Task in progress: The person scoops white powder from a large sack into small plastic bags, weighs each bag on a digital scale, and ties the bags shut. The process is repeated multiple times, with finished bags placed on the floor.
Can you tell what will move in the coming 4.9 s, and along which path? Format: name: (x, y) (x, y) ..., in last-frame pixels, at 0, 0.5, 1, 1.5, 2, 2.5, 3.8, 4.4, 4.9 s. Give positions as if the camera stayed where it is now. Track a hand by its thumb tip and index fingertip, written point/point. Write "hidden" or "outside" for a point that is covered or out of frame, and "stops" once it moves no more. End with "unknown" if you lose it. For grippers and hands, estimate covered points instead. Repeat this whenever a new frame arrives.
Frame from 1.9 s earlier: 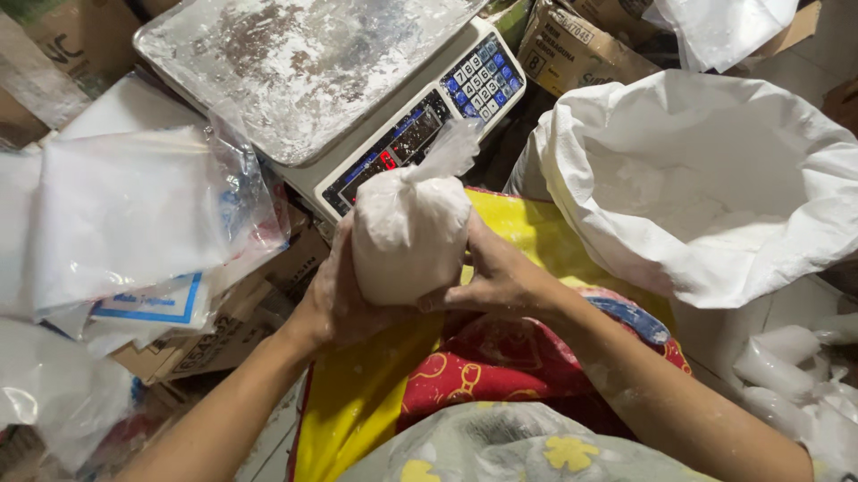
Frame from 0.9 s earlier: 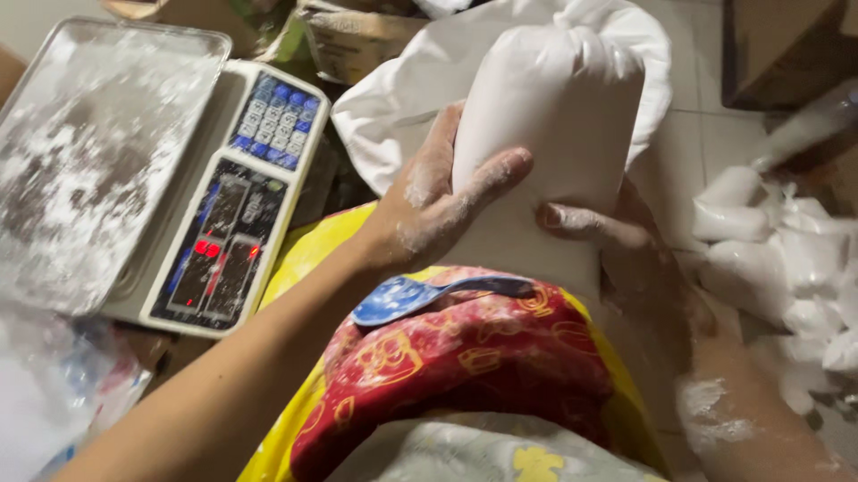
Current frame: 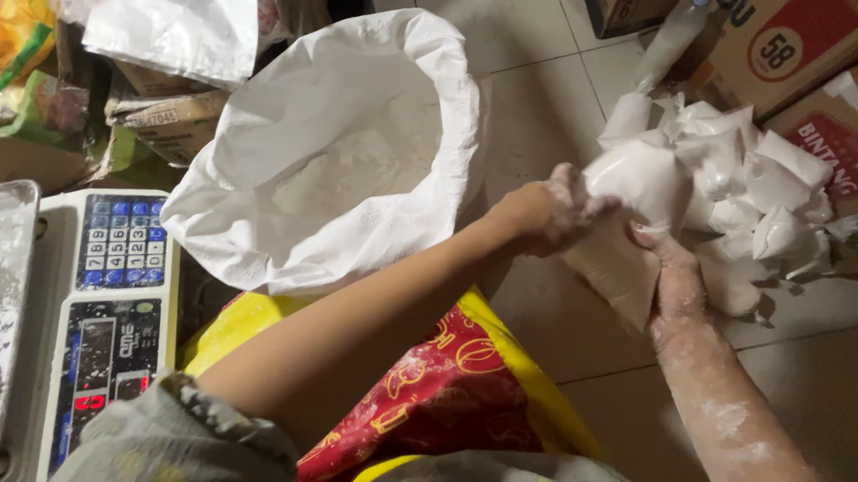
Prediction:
knotted bag of white powder: (630, 221) (788, 148) (768, 126) (768, 126) (768, 126) (768, 126) hidden hidden hidden
left hand: (603, 210)/(595, 194) (642, 256)/(624, 212) (618, 269)/(605, 234) (606, 251)/(608, 220) (463, 218)/(475, 166) (287, 277)/(278, 248) outside outside outside
right hand: (641, 229)/(618, 223) (783, 174)/(762, 175) (761, 195)/(742, 190) (695, 151)/(703, 132) (593, 69)/(606, 45) (321, 216)/(316, 194) outside outside outside

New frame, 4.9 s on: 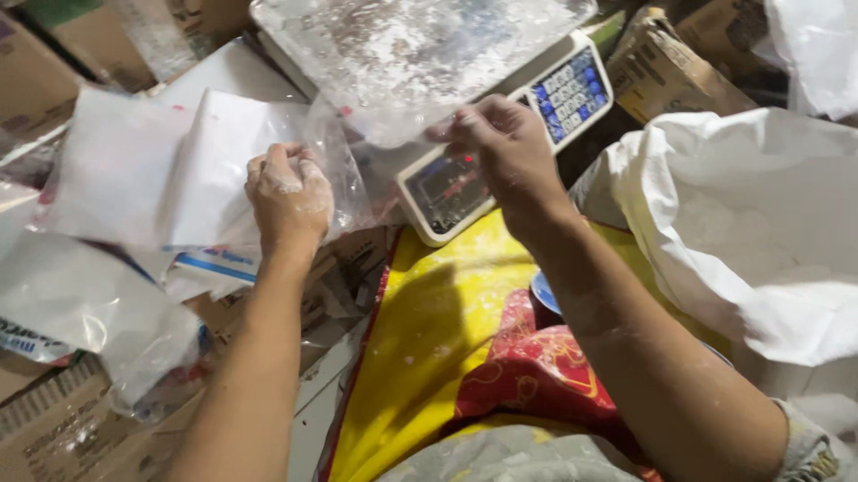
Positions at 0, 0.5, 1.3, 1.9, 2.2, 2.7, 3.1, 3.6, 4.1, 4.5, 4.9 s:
clear open plastic bag: (382, 141) (567, 138) (636, 185) (666, 187) (662, 174) (652, 142) (665, 141) (666, 136) (656, 139) stops
left hand: (306, 159)/(299, 153) (515, 118)/(489, 98) (594, 126)/(614, 129) (652, 151)/(629, 101) (645, 116)/(676, 114) (632, 107)/(660, 91) (632, 120)/(650, 95) (627, 126)/(648, 100) (618, 130)/(636, 104) (611, 133)/(630, 113) (610, 133)/(631, 111)
right hand: (457, 113)/(452, 129) (655, 107)/(658, 95) (745, 161)/(725, 158) (772, 159)/(788, 158) (697, 163)/(709, 126) (760, 171)/(755, 156) (671, 195)/(704, 178) (704, 212)/(795, 185) (665, 234)/(736, 192) (647, 228)/(689, 222) (667, 197)/(662, 201)

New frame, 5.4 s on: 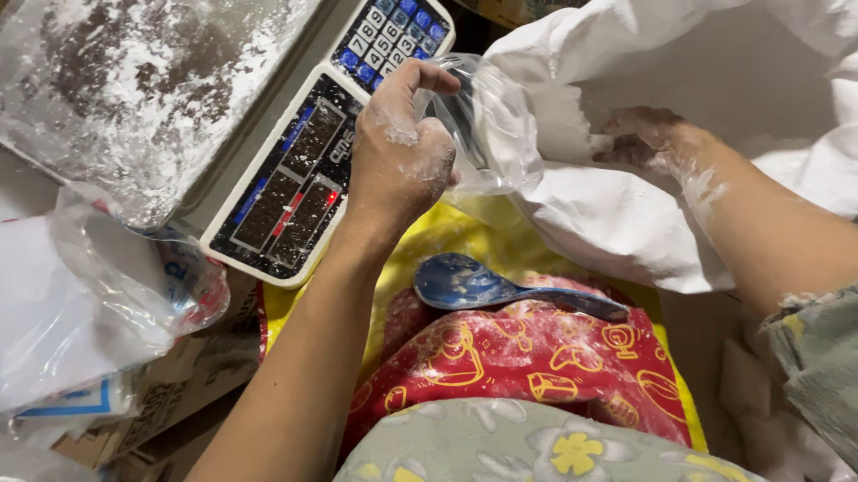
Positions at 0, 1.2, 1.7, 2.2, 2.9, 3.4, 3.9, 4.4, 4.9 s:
clear open plastic bag: (488, 129) (642, 129) (649, 129) (615, 146) (648, 129) (624, 121) (591, 94) (581, 81) (580, 80)
translucent white plastic scoop: hidden (774, 72) (755, 61) (688, 8) (739, 9) (759, 25) (685, 86) hidden hidden
left hand: (425, 135)/(453, 88) (661, 60)/(669, 57) (679, 31)/(681, 25) (647, 66)/(661, 50) (641, 100)/(647, 36) (623, 91)/(644, 8) (556, 88)/outside (551, 85)/outside (546, 88)/outside
right hand: (608, 125)/(604, 122) outside (721, 27)/(777, 33) (650, 46)/outside (684, 46)/outside (791, 3)/outside (692, 120)/(727, 35) (701, 115)/(723, 48) (681, 136)/(727, 65)

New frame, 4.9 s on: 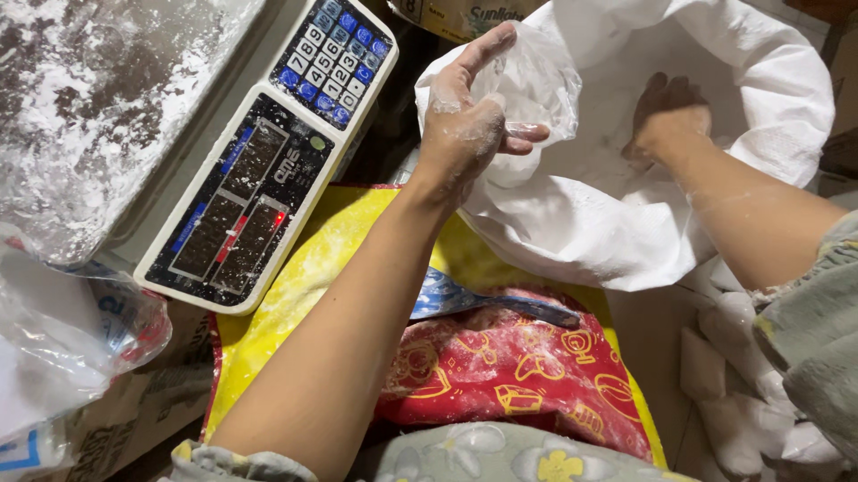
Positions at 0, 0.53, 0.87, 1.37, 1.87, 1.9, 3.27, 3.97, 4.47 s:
clear open plastic bag: (526, 110) (522, 112) (527, 108) (530, 120) (541, 136) (539, 134) (542, 134) (532, 139) (540, 141)
translucent white plastic scoop: hidden hidden (624, 159) (650, 141) (687, 47) (691, 37) (724, 40) (687, 35) (626, 164)
left hand: (493, 117)/(505, 30) (488, 114)/(501, 28) (482, 122)/(499, 30) (489, 115)/(503, 23) (559, 59)/(577, 17) (562, 60)/(582, 19) (547, 76)/(568, 2) (539, 84)/(556, 18) (531, 96)/(541, 24)
right hand: (626, 153)/(663, 87) (595, 190)/(607, 135) (631, 159)/(637, 153) (713, 110)/(710, 100) unknown

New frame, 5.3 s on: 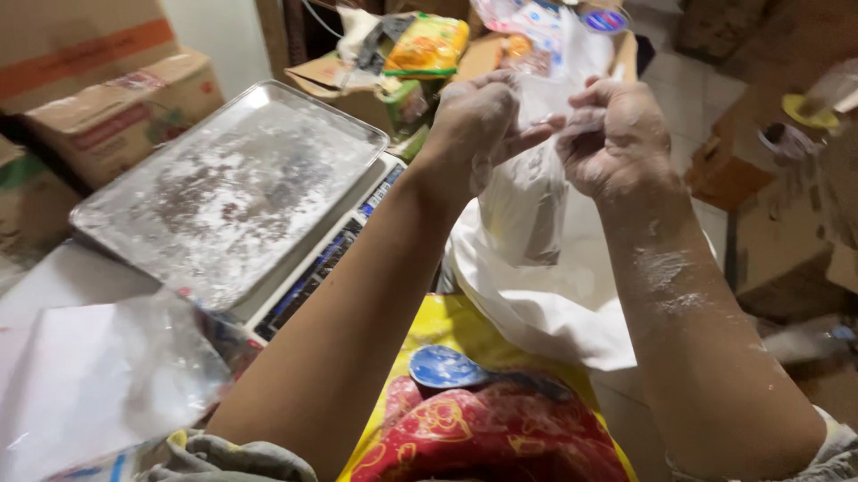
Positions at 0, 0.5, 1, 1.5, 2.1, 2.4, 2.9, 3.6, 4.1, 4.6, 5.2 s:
clear open plastic bag: (526, 187) (352, 108) (274, 139) (261, 142) (260, 141) (250, 123) (250, 117) (255, 113) (248, 125) (259, 124) (259, 124)
blue plastic spoon: (472, 372) (472, 372) (472, 372) (472, 372) (468, 370) (461, 346) (359, 87) (267, 62) (312, 49) (386, 60) (587, 189)
left hand: (509, 103)/(530, 86) outside (211, 33)/(229, 19) (176, 41)/(191, 42) (137, 50)/(147, 61) (270, 174)/(246, 155) (273, 185)/(248, 151) (278, 165)/(220, 129) (302, 178)/(236, 145) (394, 222)/(365, 185) (470, 227)/(452, 196)
right hand: (580, 96)/(589, 86) outside (286, 31)/(293, 7) (356, 288)/(357, 274) (497, 385)/(484, 365) (493, 351)/(486, 344) (436, 121)/(422, 104) (309, 56)/(312, 53) (359, 44)/(361, 37) (447, 76)/(445, 80) (631, 207)/(627, 215)

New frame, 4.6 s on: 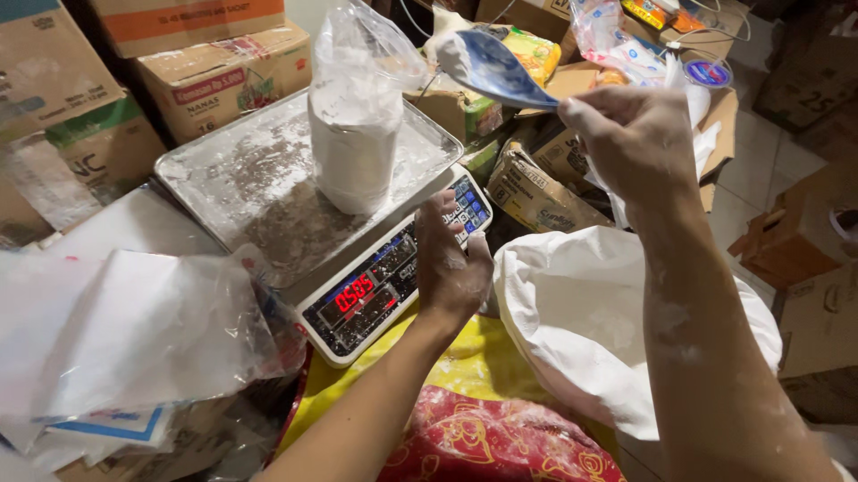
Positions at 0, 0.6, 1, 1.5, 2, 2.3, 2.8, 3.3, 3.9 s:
clear open plastic bag: (357, 123) (357, 123) (357, 123) (357, 123) (357, 123) (357, 123) (357, 123) (365, 126) (376, 115)
blue plastic spoon: (516, 80) (677, 240) (734, 290) (612, 356) (515, 423) (496, 420) stops
left hand: (472, 235)/(453, 194) (544, 254)/(530, 219) (621, 276)/(618, 237) (602, 250)/(601, 215) (535, 229)/(529, 193) (505, 205)/(493, 171) (363, 130)/(337, 106) (374, 50)/(351, 77) outside
right hand: (570, 106)/(563, 108) (715, 268)/(706, 274) (739, 335)/(743, 312) (648, 380)/(624, 370) (561, 461)/(532, 414) (530, 425)/(490, 349) (447, 104)/(444, 91) (408, 46)/(416, 55) (439, 5)/outside

